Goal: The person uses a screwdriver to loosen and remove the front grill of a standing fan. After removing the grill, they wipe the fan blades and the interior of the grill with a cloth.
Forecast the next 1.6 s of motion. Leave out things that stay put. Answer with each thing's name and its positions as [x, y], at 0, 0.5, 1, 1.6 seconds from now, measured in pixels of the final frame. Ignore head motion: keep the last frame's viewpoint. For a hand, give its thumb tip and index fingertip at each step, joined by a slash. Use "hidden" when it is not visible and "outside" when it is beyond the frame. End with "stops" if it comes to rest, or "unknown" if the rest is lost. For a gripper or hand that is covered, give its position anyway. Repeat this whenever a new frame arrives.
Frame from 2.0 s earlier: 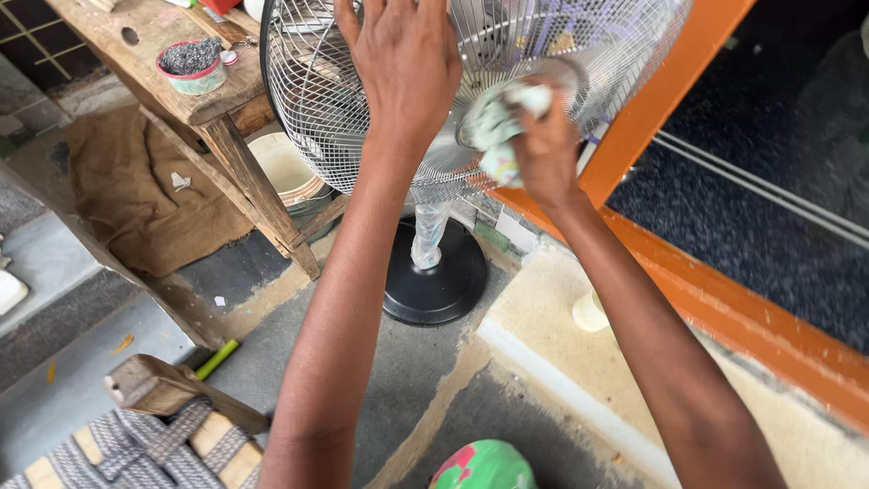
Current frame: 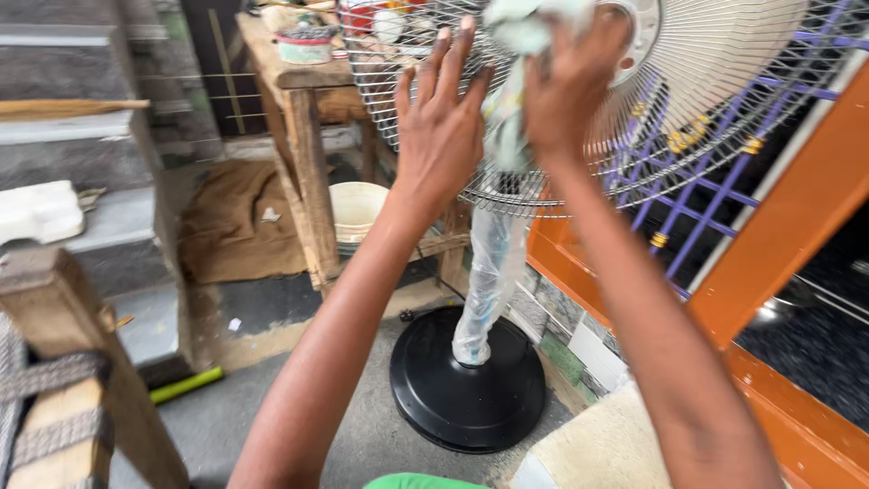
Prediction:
pale green cloth: [513, 75] [483, 112] [285, 104] [399, 115]
left hand: [474, 105]/[484, 67] [476, 84]/[450, 43] [297, 17]/[253, 10] [448, 127]/[468, 97]
right hand: [531, 57]/[556, 14] [484, 27]/[466, 36] unknown

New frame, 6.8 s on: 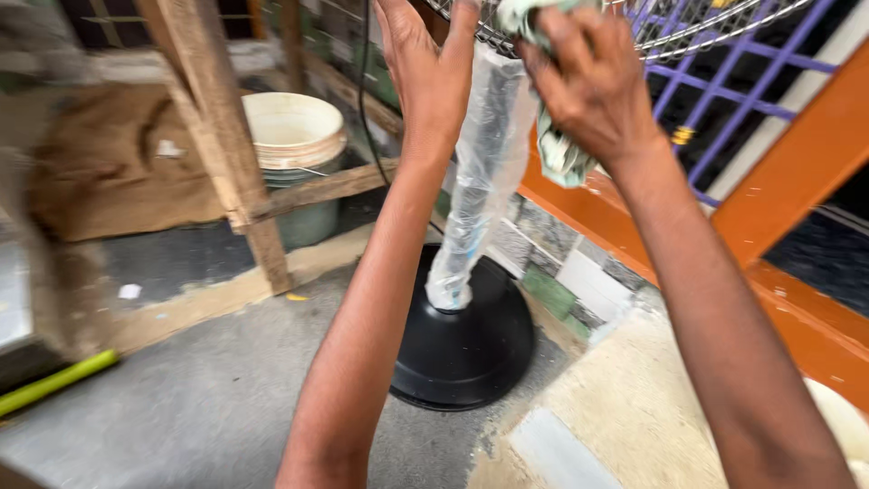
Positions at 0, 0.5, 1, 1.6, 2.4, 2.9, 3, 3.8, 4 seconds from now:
pale green cloth: [554, 95] [499, 138] [484, 126] [464, 111] [495, 78] [550, 47] [591, 15] [412, 42] [406, 64]
left hand: outside [435, 18]/outside [418, 22]/outside [385, 37]/outside outside outside outside outside outside
right hand: [539, 57]/[538, 41] [480, 82]/[471, 66] unknown

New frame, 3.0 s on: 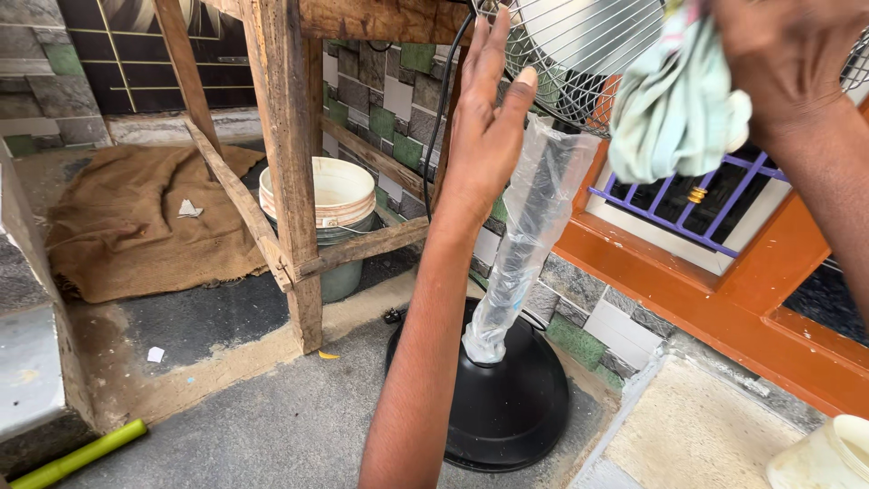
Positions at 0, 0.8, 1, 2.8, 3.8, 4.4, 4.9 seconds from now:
pale green cloth: [672, 102] [525, 123] [512, 139] [667, 56] hidden [578, 131] [738, 69]
left hand: [532, 76]/[504, 18] [498, 62]/outside [479, 58]/[454, 7] [568, 76]/[533, 3] [562, 42]/outside [566, 65]/[553, 1] [593, 79]/[570, 12]
right hand: [707, 20]/[713, 6] [538, 40]/[524, 6] [503, 49]/[506, 21] [717, 1]/[729, 4] unknown

